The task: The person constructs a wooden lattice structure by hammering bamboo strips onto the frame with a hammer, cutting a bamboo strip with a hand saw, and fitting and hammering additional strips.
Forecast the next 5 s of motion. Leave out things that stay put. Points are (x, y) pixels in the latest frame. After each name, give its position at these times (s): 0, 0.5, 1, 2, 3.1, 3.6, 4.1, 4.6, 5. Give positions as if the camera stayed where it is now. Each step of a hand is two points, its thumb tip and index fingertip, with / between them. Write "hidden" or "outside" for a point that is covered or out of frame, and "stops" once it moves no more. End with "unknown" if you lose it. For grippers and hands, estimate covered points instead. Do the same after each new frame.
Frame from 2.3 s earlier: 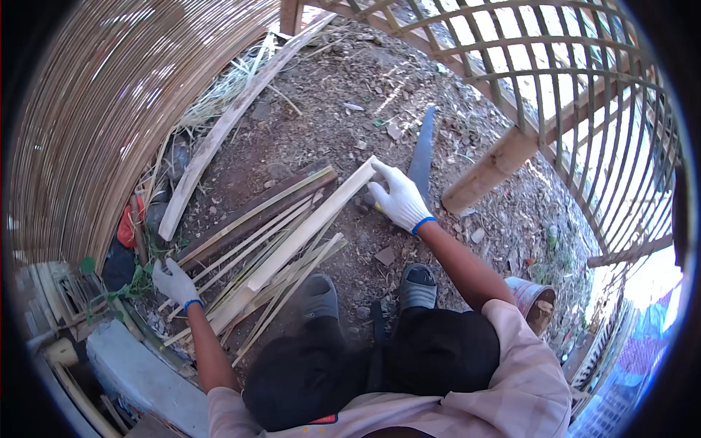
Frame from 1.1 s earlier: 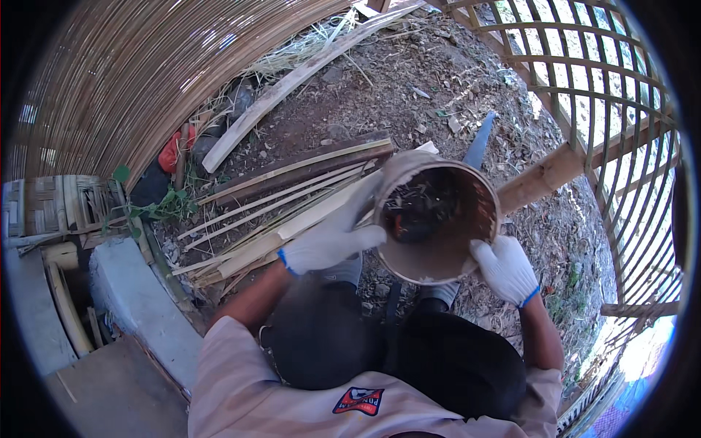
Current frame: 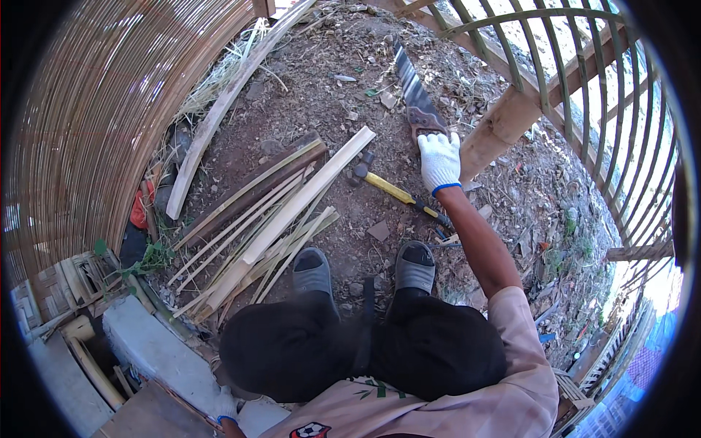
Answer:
yellow-handled hammer: (396, 193) (390, 196) (400, 249) (398, 248) (406, 252) stops
left hand: (228, 388)/(220, 382) (203, 277)/(198, 258) (390, 191)/(387, 190) (384, 183)/(385, 180) (441, 235)/(441, 229) (432, 228)/(433, 222) (442, 237)/(442, 232) (442, 222)/(446, 216) (445, 231)/(447, 225)
right hand: (426, 153)/(418, 140) (402, 209)/(407, 201) (415, 264)/(415, 253) (412, 263)/(415, 257) (500, 247)/(494, 248) (467, 241)/(470, 238) (469, 238)/(472, 237) (492, 238)/(496, 235) (465, 237)/(468, 236)

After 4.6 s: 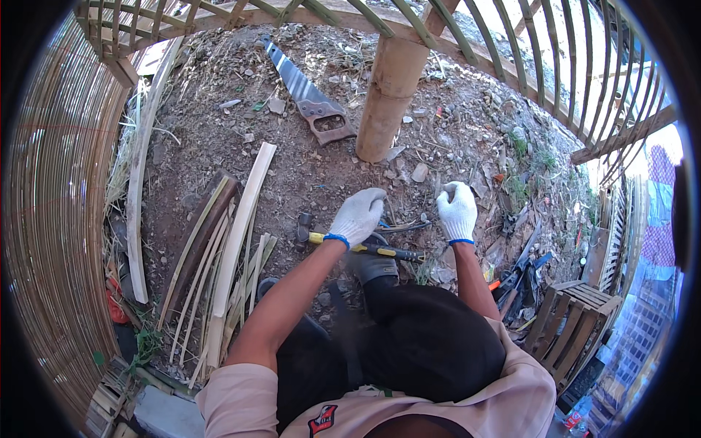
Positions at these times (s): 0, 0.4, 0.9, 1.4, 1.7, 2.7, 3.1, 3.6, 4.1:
yellow-handled hammer: (354, 246) (354, 246) (354, 246) (354, 246) (354, 246) (293, 193) (248, 185) (250, 177) (245, 173)
left hand: (379, 201)/(382, 193) (386, 209)/(387, 201) (359, 195)/(361, 187) (241, 193)/(253, 189) (231, 194)/(238, 190) (227, 185)/(227, 187) stops
right hand: (440, 193)/(443, 189) (413, 203)/(416, 200) (369, 185)/(368, 184) (251, 187)/(251, 188) (240, 200)/(242, 200) (299, 204)/(292, 184) (261, 191)/(243, 163) (265, 182)/(246, 155) (260, 184)/(244, 151)

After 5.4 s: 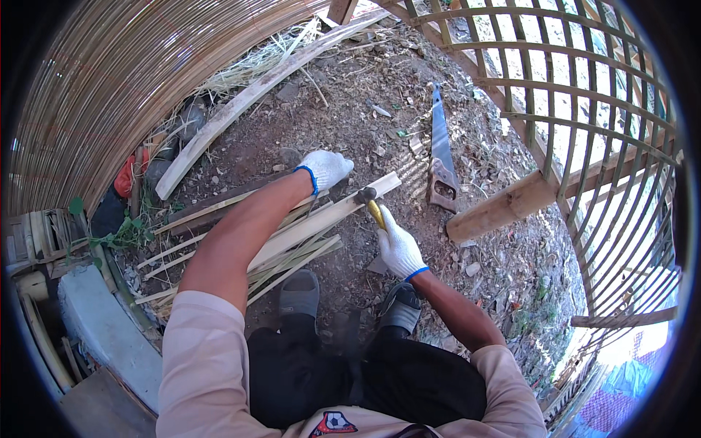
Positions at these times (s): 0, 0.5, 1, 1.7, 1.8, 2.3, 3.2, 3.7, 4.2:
yellow-handled hammer: (381, 222) (385, 220) (383, 219) (385, 218) (380, 216) (381, 215) (388, 194) (371, 185) (373, 183)
thin bamboo strip: (235, 200) (235, 200) (235, 200) (235, 200) (235, 200) (245, 201) (262, 194) (252, 196) (249, 198)
right hand: (381, 234)/(385, 204) (381, 232)/(385, 205) (380, 230)/(384, 204) (380, 229)/(385, 203) (378, 228)/(383, 202) (381, 226)/(383, 204) (381, 201)/(385, 182) (368, 194)/(370, 172) (371, 195)/(373, 173)

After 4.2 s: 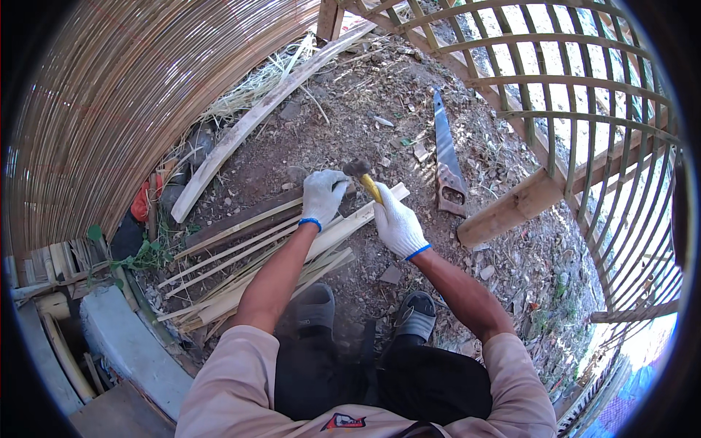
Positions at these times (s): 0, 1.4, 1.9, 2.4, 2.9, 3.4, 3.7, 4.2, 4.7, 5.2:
yellow-handled hammer: (377, 196) (390, 284) stops
thin bamboo strip: (259, 219) (262, 220) (236, 171) (257, 210) (257, 204) (259, 205) (256, 212) stops
left hand: (345, 183)/(344, 179) (320, 201)/(312, 197) (115, 110)/(119, 101) (181, 243)/(185, 238) (182, 237)/(187, 245) (180, 240)/(174, 253) (341, 238)/(340, 228) (385, 235)/(379, 231) (383, 233)/(382, 240) (375, 249)/(368, 244)
right hand: (377, 208)/(377, 186) (397, 263)/(399, 255) (414, 243)/(418, 241) (421, 251)/(422, 244) (419, 242)/(420, 237) (415, 240)/(418, 238) (407, 229)/(410, 237) (387, 222)/(379, 222) (385, 229)/(381, 225) (377, 245)/(377, 242)

